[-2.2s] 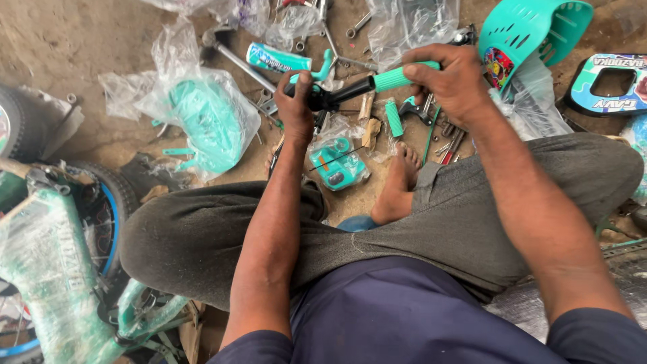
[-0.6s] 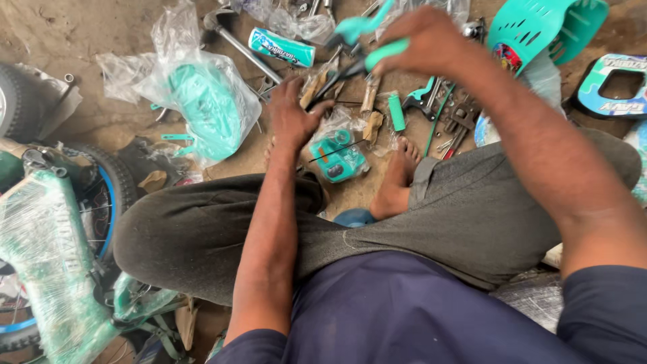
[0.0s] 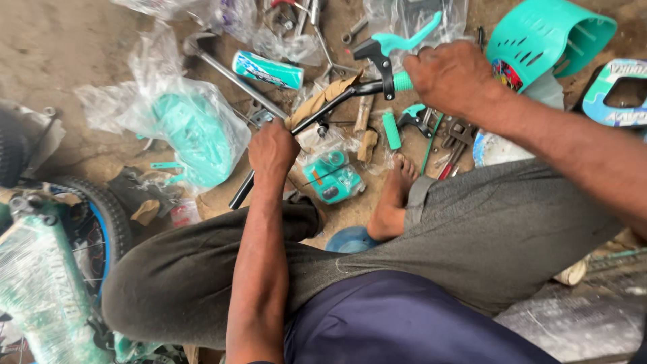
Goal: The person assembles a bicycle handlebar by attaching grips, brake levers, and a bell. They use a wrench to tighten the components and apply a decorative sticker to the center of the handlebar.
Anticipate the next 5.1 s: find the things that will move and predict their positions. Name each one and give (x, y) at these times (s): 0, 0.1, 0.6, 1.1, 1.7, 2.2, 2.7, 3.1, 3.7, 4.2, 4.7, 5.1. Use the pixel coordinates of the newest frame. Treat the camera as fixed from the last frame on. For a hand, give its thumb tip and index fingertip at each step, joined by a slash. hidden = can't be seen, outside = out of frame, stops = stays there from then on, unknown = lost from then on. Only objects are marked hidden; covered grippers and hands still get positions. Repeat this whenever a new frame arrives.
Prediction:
black bicycle handlebar: (308, 119) (305, 114) (315, 90) (297, 130) (306, 112) (290, 122) (285, 129) (301, 130) (304, 146) stops
teal rubber grip: (417, 79) (413, 67) (320, 68) (217, 69) (247, 68) (253, 72) (244, 72) (249, 72) (227, 109) (228, 117) (230, 112) (227, 117)
teal rubber grip: (391, 129) (391, 129) (391, 129) (388, 130) (385, 131) (383, 104) (378, 91) (373, 99) (386, 98) (424, 83) (370, 91) (370, 91)
teal and black brake lever: (414, 116) (414, 116) (414, 116) (414, 116) (414, 116) (414, 116) (414, 116) (414, 116) (413, 116) (413, 115) (425, 97) (394, 104)
left hand: (281, 134)/(279, 127) (281, 132)/(279, 127) (314, 124)/(306, 107) (317, 138)/(317, 141) (361, 133)/(345, 100) (340, 131)/(347, 122) (358, 149)/(351, 133) (362, 140)/(361, 128) (373, 145)/(369, 137) (394, 130)/(375, 111) (369, 102)/(370, 105) (357, 106)/(361, 105)
right hand: (417, 70)/(420, 65) (421, 68)/(421, 60) (412, 40)/(423, 22) (369, 132)/(370, 124) (394, 129)/(397, 117) (383, 112)/(381, 97) (371, 82)/(368, 86) (365, 87)/(371, 79) (388, 84)/(389, 79) (440, 80)/(434, 83) (422, 104)/(421, 106) (406, 116)/(412, 95)

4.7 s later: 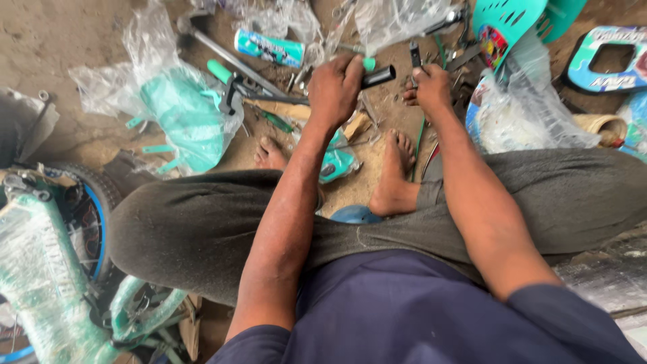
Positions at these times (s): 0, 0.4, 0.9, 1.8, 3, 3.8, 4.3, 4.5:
black bicycle handlebar: (298, 100) (298, 104) (304, 106) (292, 96) (299, 96) (291, 89) stops
teal rubber grip: (219, 71) (216, 77) (221, 67) (216, 45) (224, 58) (215, 65) (220, 64) (222, 60)
teal and black brake lever: (416, 61) (382, 41) (403, 48) (370, 93) (405, 30) (364, 31) (357, 109) (346, 114)
left hand: (359, 55)/(361, 62) (348, 63)/(351, 64) (349, 79)/(355, 78) (339, 83)/(348, 78) (345, 97)/(339, 97) (345, 87)/(335, 79) (343, 85)/(334, 80) (342, 87)/(325, 87)
right hand: (413, 72)/(412, 75) (396, 65)/(401, 44) (387, 78)/(383, 72) (366, 103)/(350, 90) (399, 92)/(353, 53) (340, 84)/(329, 63) (381, 148)/(374, 143) (364, 91)/(361, 76)

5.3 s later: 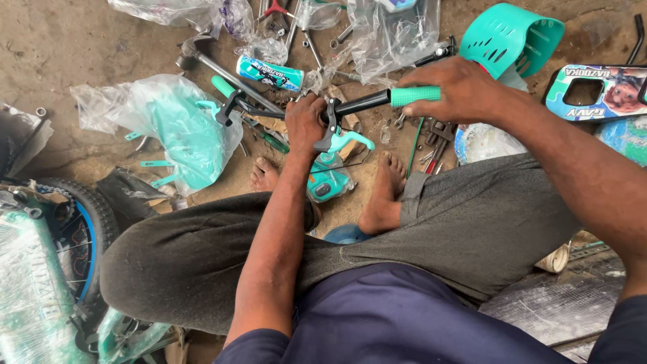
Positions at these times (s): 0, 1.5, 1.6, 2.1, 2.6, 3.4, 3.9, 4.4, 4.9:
black bicycle handlebar: (291, 115) (298, 115) (312, 112) (307, 125) (42, 132) (74, 85) (276, 212) (304, 259) (304, 259)
teal rubber grip: (223, 87) (280, 30) (322, 18) (322, 23) (323, 50) (352, 46) (473, 224) (476, 219) (476, 219)
teal rubber grip: (416, 96) (372, 168) (339, 174) (164, 164) outside outside (55, 319) (105, 348) (105, 348)
teal and black brake lever: (337, 138) (333, 189) (308, 186) (166, 138) outside outside (57, 259) (123, 297) (123, 297)
white foam tube pad: (270, 74) (270, 74) (270, 74) (260, 84) (251, 93) (247, 78) (389, 172) (343, 74) (312, 86)
printed teal and blue pad cover: (270, 74) (270, 74) (270, 74) (260, 85) (249, 96) (242, 81) (395, 200) (349, 104) (315, 129)
left hand: (328, 111)/(324, 112) (343, 130)/(313, 115) (332, 123)/(306, 114) (247, 74)/(253, 94) outside/(12, 124) (2, 49)/(84, 64) (164, 154)/(197, 149) (278, 226)/(278, 211) (319, 194)/(291, 129)
right hand: (411, 115)/(403, 85) (361, 168)/(365, 155) (341, 185)/(342, 173) (352, 109)/(358, 99) (278, 144)/(270, 135) (248, 125)/(232, 91) (452, 280)/(382, 197) (373, 184)/(364, 92) (363, 199)/(315, 130)

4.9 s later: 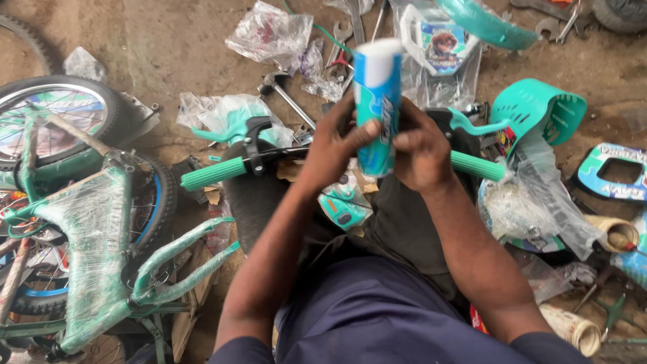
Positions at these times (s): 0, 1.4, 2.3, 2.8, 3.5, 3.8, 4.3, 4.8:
teal rubber grip: (477, 166) (477, 166) (477, 166) (477, 166) (477, 166) (481, 165) (488, 164) (494, 163)
teal rubber grip: (213, 174) (213, 174) (213, 174) (213, 174) (213, 174) (225, 166) (226, 162) (229, 162)
teal and black brake lever: (245, 131) (245, 131) (245, 131) (245, 131) (245, 131) (256, 122) (260, 120) (262, 120)
white foam tube pad: (377, 106) (352, 103) (322, 96) (355, 94) (382, 163) (372, 155) (351, 146) (357, 147)
printed teal and blue pad cover: (377, 111) (360, 98) (475, 82) (453, 230) (443, 232) stops
left hand: (375, 126)/(365, 92) (366, 104)/(355, 80) (334, 88)/(339, 70) (372, 114)/(356, 76) (394, 195)/(369, 152) (364, 160)/(355, 145) (337, 151)/(335, 133) (334, 150)/(335, 130)
right hand: (405, 133)/(381, 90) (380, 68)/(377, 71) (493, 101)/(488, 101) (471, 211)/(483, 180) (390, 203)/(393, 156) (377, 174)/(363, 129) (367, 166)/(349, 126) (397, 166)/(397, 135)

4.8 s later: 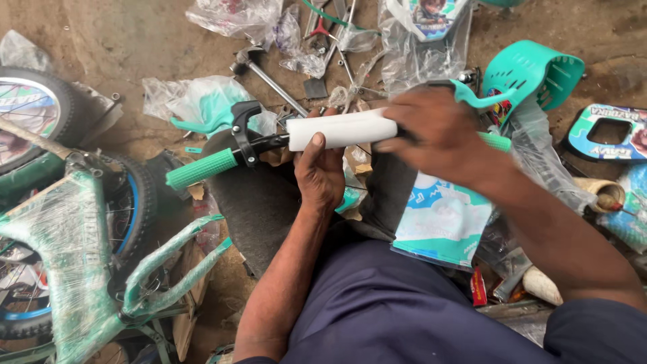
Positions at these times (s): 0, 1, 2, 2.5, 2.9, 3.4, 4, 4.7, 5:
teal rubber grip: (493, 143) (488, 137) (488, 137) (488, 137) (488, 137) (488, 137) (486, 143) (471, 144) (465, 144)
teal rubber grip: (201, 169) (204, 157) (204, 157) (204, 157) (204, 157) (204, 157) (205, 156) (198, 153) (197, 151)
teal and black brake lever: (233, 116) (237, 106) (237, 106) (237, 106) (237, 106) (237, 106) (234, 101) stops
printed teal and blue pad cover: (443, 220) (355, 114) (341, 154) (330, 128) (332, 131) (329, 125) (340, 121) (330, 129) (324, 127)
left hand: (318, 139)/(316, 115) (335, 160)/(334, 152) (347, 167)/(338, 159) (353, 158)/(339, 143) (316, 148)/(314, 150) (322, 165)/(322, 149) (305, 124)/(321, 100) (271, 135)/(314, 107) (256, 133)/(308, 106)
right hand: (389, 153)/(387, 119) (364, 169)/(362, 153) (335, 117)/(319, 100) (338, 151)/(329, 96) (334, 152)/(324, 97) (341, 127)/(322, 94) (369, 108)/(370, 88) (351, 132)/(345, 116) (331, 148)/(330, 129)

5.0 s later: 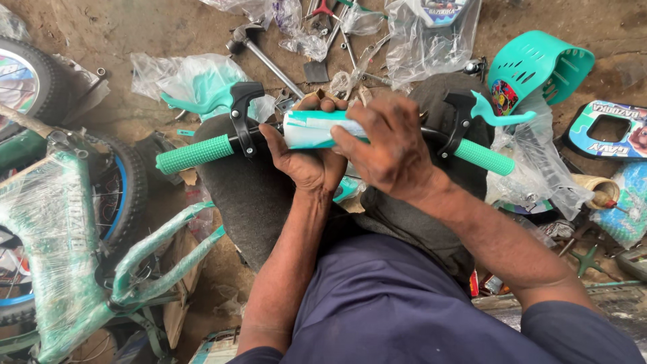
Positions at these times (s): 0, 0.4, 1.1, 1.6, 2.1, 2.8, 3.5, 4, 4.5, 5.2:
black bicycle handlebar: (342, 132) (343, 132) (344, 130) (346, 131) (350, 149) (348, 148) (351, 149) stops
teal rubber grip: (484, 158) (487, 158) (487, 164) (490, 166) (489, 182) (487, 176) (492, 175) (492, 177) stops
teal rubber grip: (194, 155) (198, 153) (196, 141) (200, 139) (210, 167) (204, 167) (205, 170) stops
teal and black brake lever: (231, 99) (235, 99) (237, 94) (243, 94) (246, 113) (241, 114) (243, 116) stops
white foam tube pad: (337, 129) (340, 128) (342, 126) (342, 128) (347, 144) (346, 142) (359, 143) (363, 147) stops
printed teal and blue pad cover: (332, 129) (331, 128) (332, 126) (336, 127) (342, 144) (346, 141) (359, 143) (361, 146) stops
left hand: (258, 130)/(314, 103) (269, 121)/(318, 100) (308, 142)/(308, 122) (306, 151)/(314, 104) (316, 156)/(317, 124) (330, 163)/(332, 142) (334, 161)/(333, 142) (340, 169)/(345, 149) (349, 164)/(345, 149) (343, 163)/(346, 153)
right hand: (338, 150)/(338, 131) (346, 144)/(351, 138) (341, 142)/(351, 133) (350, 145)/(353, 138) (352, 156)/(357, 152) (348, 158)/(356, 157) (380, 164)/(382, 142) (379, 166)/(381, 162) (374, 162)/(380, 159) (369, 172)/(366, 168)

